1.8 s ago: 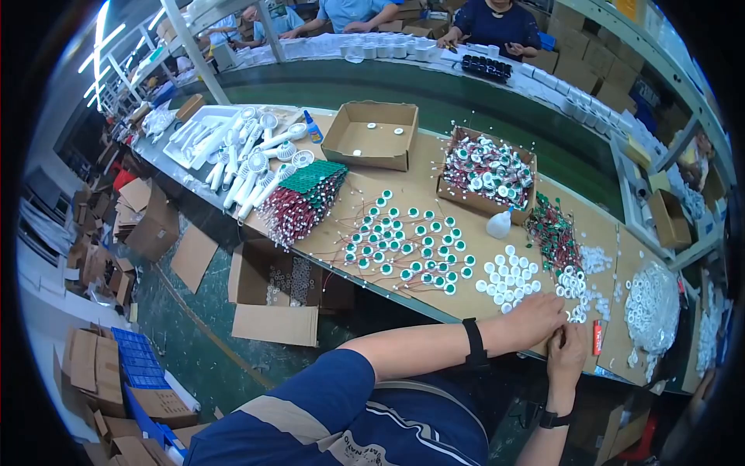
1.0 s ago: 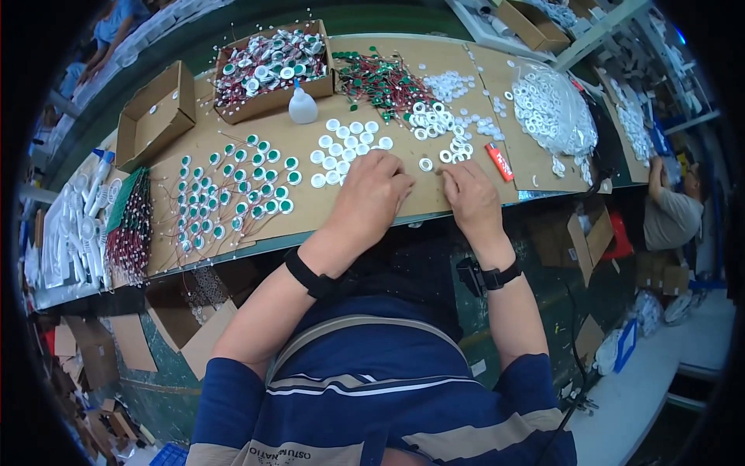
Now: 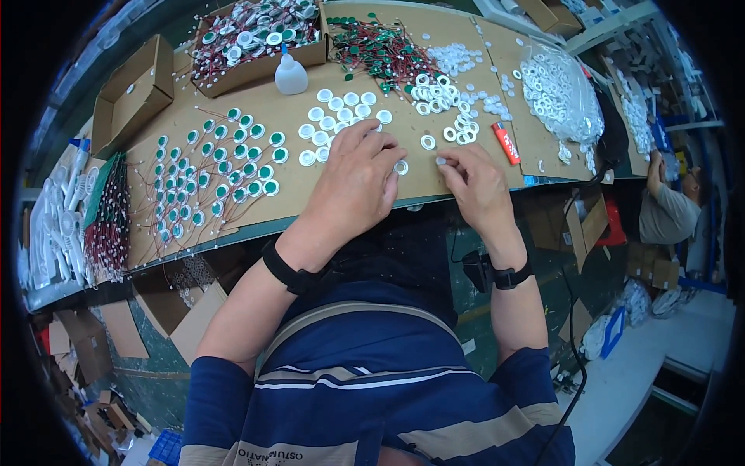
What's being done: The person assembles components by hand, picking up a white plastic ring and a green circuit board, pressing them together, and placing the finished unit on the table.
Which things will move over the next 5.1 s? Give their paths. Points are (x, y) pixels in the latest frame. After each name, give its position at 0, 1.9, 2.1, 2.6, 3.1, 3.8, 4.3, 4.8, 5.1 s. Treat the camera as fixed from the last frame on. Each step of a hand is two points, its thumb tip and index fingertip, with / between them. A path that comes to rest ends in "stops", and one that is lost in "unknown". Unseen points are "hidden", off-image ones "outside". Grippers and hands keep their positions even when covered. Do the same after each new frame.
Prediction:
white plastic ring: (428, 142) (428, 142) (428, 142) (428, 142) (427, 153) (418, 159) (420, 171) stops
small translucent disc: hidden hidden hidden hidden hidden (450, 156) (442, 172) (438, 171) (425, 170)
left hand: (386, 174)/(401, 152) (392, 176)/(403, 162) (379, 170)/(387, 161) (382, 161)/(392, 147) (415, 177)/(427, 160) (410, 171)/(429, 142) (415, 177)/(436, 150) (412, 178)/(438, 147) (412, 179)/(439, 142)
right hand: (445, 166)/(443, 151) (436, 169)/(435, 161) (460, 165)/(460, 156) (472, 155)/(474, 146) (477, 125)/(477, 115) (455, 162)/(453, 150) (449, 179)/(443, 160) (444, 178)/(441, 164) (432, 176)/(429, 161)

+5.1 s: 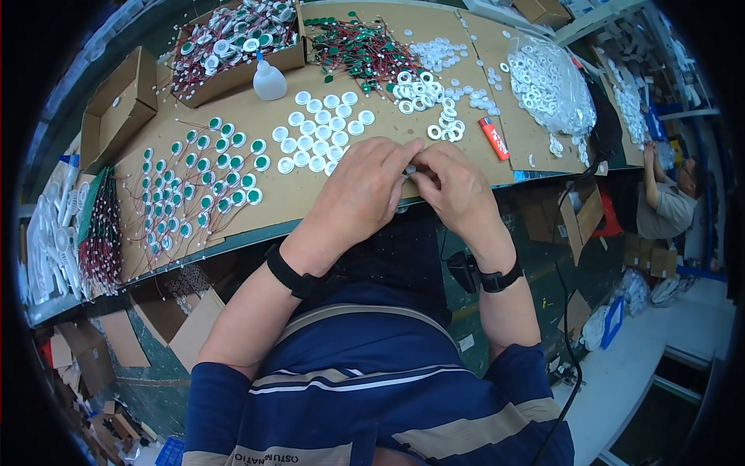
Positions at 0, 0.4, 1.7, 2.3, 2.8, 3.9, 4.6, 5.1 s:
white plastic ring: (434, 132) (434, 132) (434, 132) (434, 132) hidden (412, 166) (423, 166) (420, 171)
left hand: (398, 180)/(424, 141) (399, 177)/(422, 141) (399, 181)/(422, 144) (369, 161)/(376, 149) (431, 148)/(443, 133) (409, 171)/(404, 169) (414, 171)/(415, 165) (412, 174)/(411, 170)
right hand: (419, 176)/(415, 160) (413, 176)/(411, 160) (418, 175)/(412, 163) (468, 132)/(464, 122) (468, 132)/(465, 120) (461, 145)/(462, 139) (445, 117)/(444, 102) (445, 110)/(445, 101)

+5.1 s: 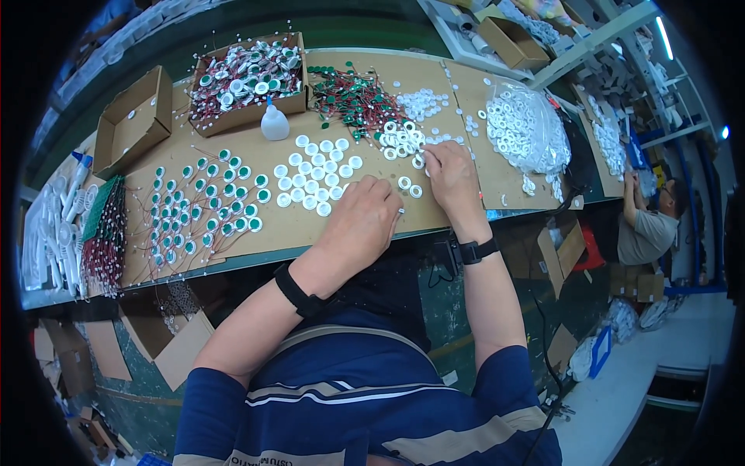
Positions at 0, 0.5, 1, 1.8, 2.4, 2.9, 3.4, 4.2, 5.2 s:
small translucent disc: hidden hidden (430, 141) (435, 198) (426, 211) (418, 224) (400, 211) (403, 216) (394, 216)
white plastic ring: (428, 171) (419, 192) stops
left hand: (394, 214)/(393, 209) (400, 214)/(391, 207) (399, 210)/(392, 206) (393, 227)/(392, 214) (388, 223)/(386, 211) (386, 224)/(393, 204) (383, 216)/(406, 183) stops
right hand: (426, 156)/(426, 147) (427, 187)/(425, 180) (429, 144)/(427, 129) (435, 202)/(438, 193) (418, 225)/(418, 213) (422, 230)/(420, 215) (403, 216)/(402, 203) (408, 221)/(408, 209) (399, 219)/(397, 207)

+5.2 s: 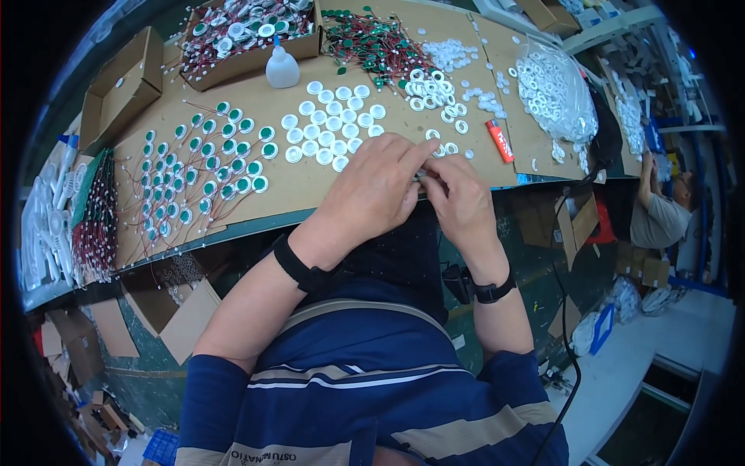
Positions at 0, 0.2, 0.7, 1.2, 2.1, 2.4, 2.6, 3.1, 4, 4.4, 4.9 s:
white plastic ring: (439, 150) (439, 150) (439, 150) (439, 150) (441, 149) (432, 155) (427, 158) (412, 168) (409, 169) hidden hidden
small translucent disc: (469, 154) (469, 154) (469, 154) (469, 154) (452, 168) (427, 178) (421, 173) (427, 169) (411, 168) hidden hidden
left hand: (410, 183)/(437, 139) (408, 181)/(439, 137) (403, 179)/(434, 140) (407, 177)/(418, 164) (427, 177)/(446, 162) (400, 184)/(419, 171) (395, 186)/(407, 177) (401, 173)/(424, 150) (393, 174)/(428, 137) stops
right hand: (426, 177)/(424, 163) (426, 178)/(423, 163) (425, 178)/(422, 167) (442, 179)/(442, 170) (455, 172)/(456, 160) (426, 179)/(429, 169) (416, 179)/(421, 169) (430, 179)/(428, 161) (413, 171)/(414, 157) (414, 169)/(414, 159) (410, 167)/(408, 157)

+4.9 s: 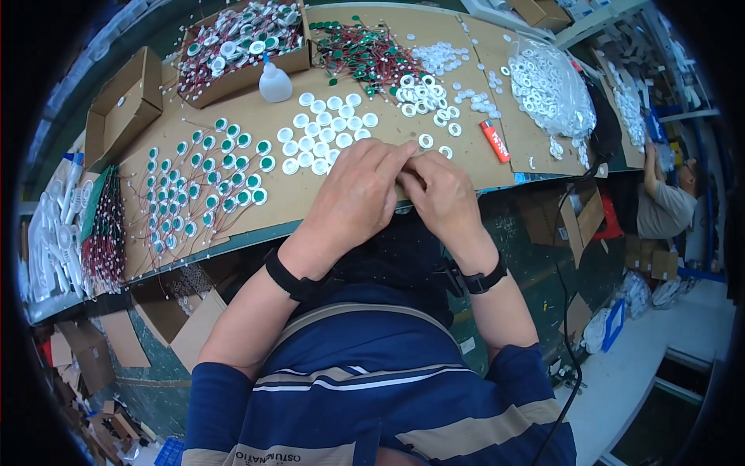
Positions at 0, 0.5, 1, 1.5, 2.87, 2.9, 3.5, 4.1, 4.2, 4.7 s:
white plastic ring: (426, 141) (426, 141) hidden hidden hidden hidden hidden (401, 179) stops
small translucent disc: hidden hidden hidden hidden (452, 135) (452, 135) (424, 167) (428, 179) (428, 177) (424, 173)
left hand: (389, 181)/(416, 143) (383, 179)/(393, 169) (425, 181)/(441, 149) (410, 192)/(422, 159) (398, 187)/(415, 157) (398, 187)/(415, 156) (384, 186)/(400, 177) (391, 183)/(405, 163) (386, 182)/(403, 158) (385, 181)/(410, 151)
right hand: (404, 173)/(402, 163) (466, 140)/(466, 131) (473, 119)/(471, 111) (458, 114)/(457, 110) (443, 137)/(454, 133) (444, 135)/(455, 131) (426, 168)/(435, 161) (432, 186)/(433, 169) (435, 187)/(435, 170) (429, 180)/(429, 165)

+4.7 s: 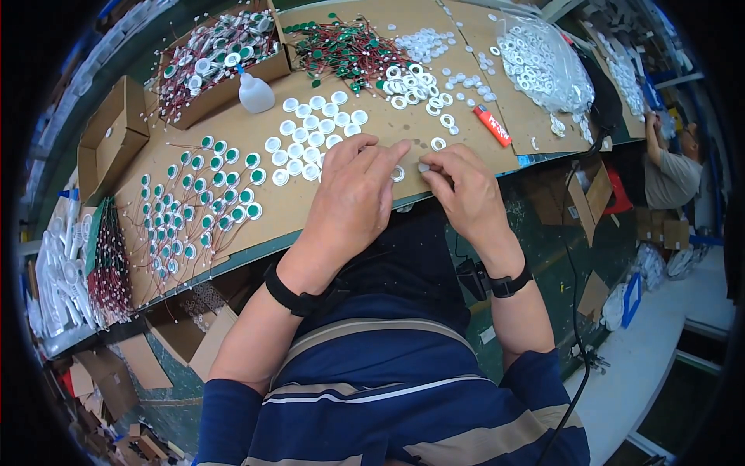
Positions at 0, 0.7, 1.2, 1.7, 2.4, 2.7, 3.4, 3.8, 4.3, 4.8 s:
white plastic ring: (438, 143) (438, 143) (438, 143) (438, 143) (435, 143) (426, 155) (411, 170) stops
small translucent disc: hidden hidden hidden hidden (450, 134) (449, 157) (439, 164) (424, 167) (413, 172) (412, 174)
left hand: (384, 181)/(406, 146) (385, 180)/(409, 141) (388, 182)/(408, 144) (385, 181)/(406, 146) (425, 172)/(437, 148) (413, 183)/(428, 158) (396, 185)/(415, 151) (399, 186)/(417, 149) unknown
right hand: (430, 174)/(428, 159) (405, 177)/(402, 164) (406, 178)/(402, 166) (411, 163)/(411, 151) (453, 137)/(459, 130) (454, 161)/(453, 149) (446, 169)/(439, 155) (426, 174)/(425, 159) (417, 176)/(415, 163) (420, 177)/(414, 162)

